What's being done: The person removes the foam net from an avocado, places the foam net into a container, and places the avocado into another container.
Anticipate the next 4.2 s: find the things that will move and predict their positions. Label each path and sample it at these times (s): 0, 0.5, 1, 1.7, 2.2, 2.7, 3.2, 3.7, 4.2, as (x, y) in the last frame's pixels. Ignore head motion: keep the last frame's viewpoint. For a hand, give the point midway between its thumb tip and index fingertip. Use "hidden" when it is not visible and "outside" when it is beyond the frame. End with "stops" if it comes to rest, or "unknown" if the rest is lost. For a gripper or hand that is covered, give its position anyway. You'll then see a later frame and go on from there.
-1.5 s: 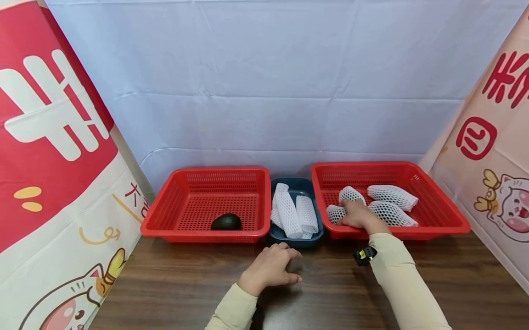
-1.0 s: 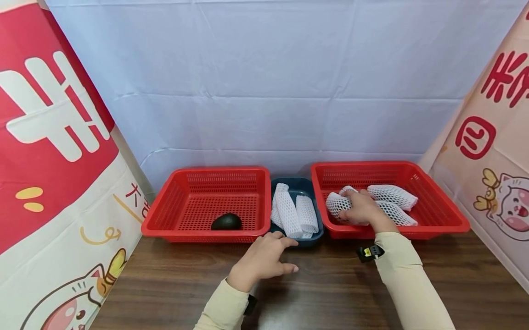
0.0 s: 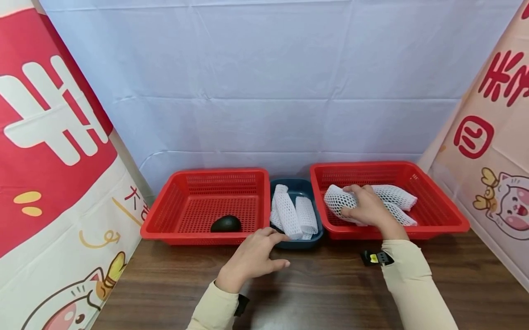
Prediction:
dark green avocado: (341, 202) (340, 202) (335, 208) (315, 223) (305, 237) (299, 251) (293, 260) stops
white foam net: (341, 201) (340, 202) (336, 208) (317, 223) (306, 237) (299, 250) (293, 259) stops
left hand: (295, 251) (287, 253) (278, 259) (264, 262) (256, 263) (250, 263) (246, 265) stops
right hand: (348, 200) (348, 202) (345, 207) (326, 222) (316, 235) (308, 248) (303, 257) (303, 257) (309, 254)

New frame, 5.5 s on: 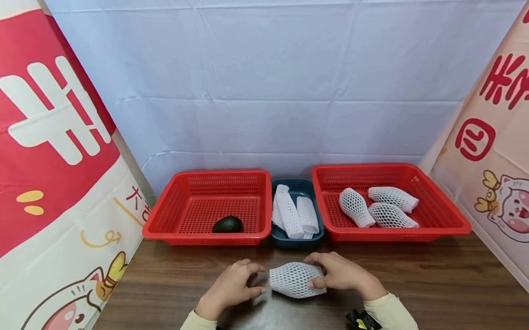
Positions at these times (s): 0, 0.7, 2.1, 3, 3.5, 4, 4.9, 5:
dark green avocado: (295, 280) (296, 275) (296, 272) (294, 270) (288, 267) (281, 265) (273, 266) (273, 265)
white foam net: (297, 280) (297, 275) (299, 272) (297, 270) (298, 267) (300, 264) stops
left hand: (271, 280) (275, 275) (283, 268) (286, 264) (283, 267) (280, 265) (275, 265) (275, 265)
right hand: (312, 273) (315, 266) (315, 263) (314, 264) (319, 263) (322, 261) stops

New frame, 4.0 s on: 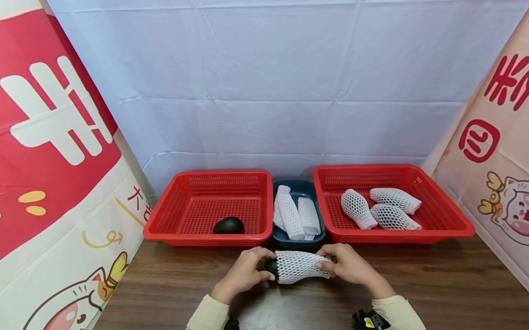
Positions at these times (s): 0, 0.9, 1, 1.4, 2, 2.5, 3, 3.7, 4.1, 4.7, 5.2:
dark green avocado: (282, 267) (274, 267) (274, 266) (272, 267) (274, 268) (270, 267) (260, 267) (257, 264) (251, 262) (246, 250) (247, 231)
white foam net: (301, 266) (303, 266) (303, 265) (301, 264) (301, 270) (302, 268) (304, 270) (309, 274) stops
left hand: (281, 267) (276, 267) (276, 267) (278, 267) (285, 269) (281, 266) (269, 266) (267, 264) (261, 260) (258, 244) (256, 227)
right hand: (323, 263) (324, 263) (324, 263) (324, 260) (312, 265) (314, 262) (316, 261) (317, 262) (317, 259) (307, 251) (301, 240)

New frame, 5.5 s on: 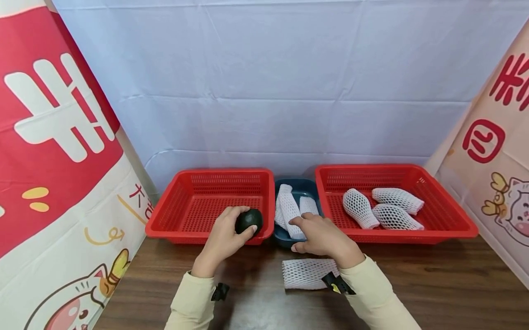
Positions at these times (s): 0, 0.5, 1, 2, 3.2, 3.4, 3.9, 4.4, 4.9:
left hand: (258, 219) (262, 211) (260, 211) (269, 221) (273, 248) (273, 250) (275, 259) (272, 270) (271, 271)
right hand: (298, 236) (294, 233) (292, 232) (307, 230) (314, 252) (314, 257) (311, 265) (311, 272) (312, 271)

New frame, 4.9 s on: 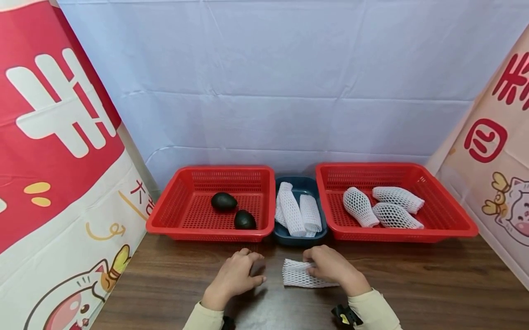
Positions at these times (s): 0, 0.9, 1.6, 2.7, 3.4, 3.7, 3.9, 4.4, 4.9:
white foam net: (308, 274) (302, 256) (310, 226) (308, 202) (310, 206) stops
left hand: (270, 268) (265, 262) (262, 243) (260, 223) (260, 221) (262, 223) (265, 224) (275, 223) (285, 222)
right hand: (311, 268) (309, 251) (316, 218) (317, 193) (319, 192) (313, 200) (315, 204) (330, 202) (340, 199)

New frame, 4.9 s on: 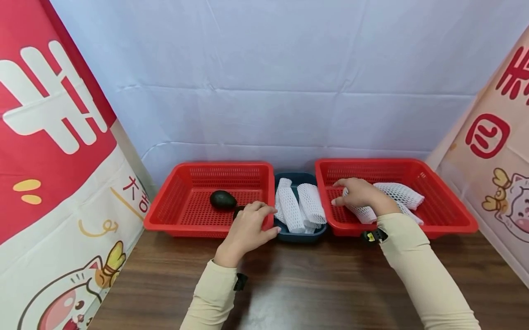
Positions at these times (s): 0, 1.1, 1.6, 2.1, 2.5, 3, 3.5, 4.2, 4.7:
avocado in white foam net: (361, 210) (357, 204) (356, 204) (354, 200) (354, 202) (355, 202) (355, 196) (350, 189) (345, 189)
left hand: (284, 220) (301, 229) (308, 235) (314, 242) (316, 246) (316, 245) (314, 237) (308, 246) (297, 248)
right hand: (339, 196) (348, 192) (348, 196) (350, 201) (357, 204) (356, 203) (355, 195) (352, 188) (348, 189)

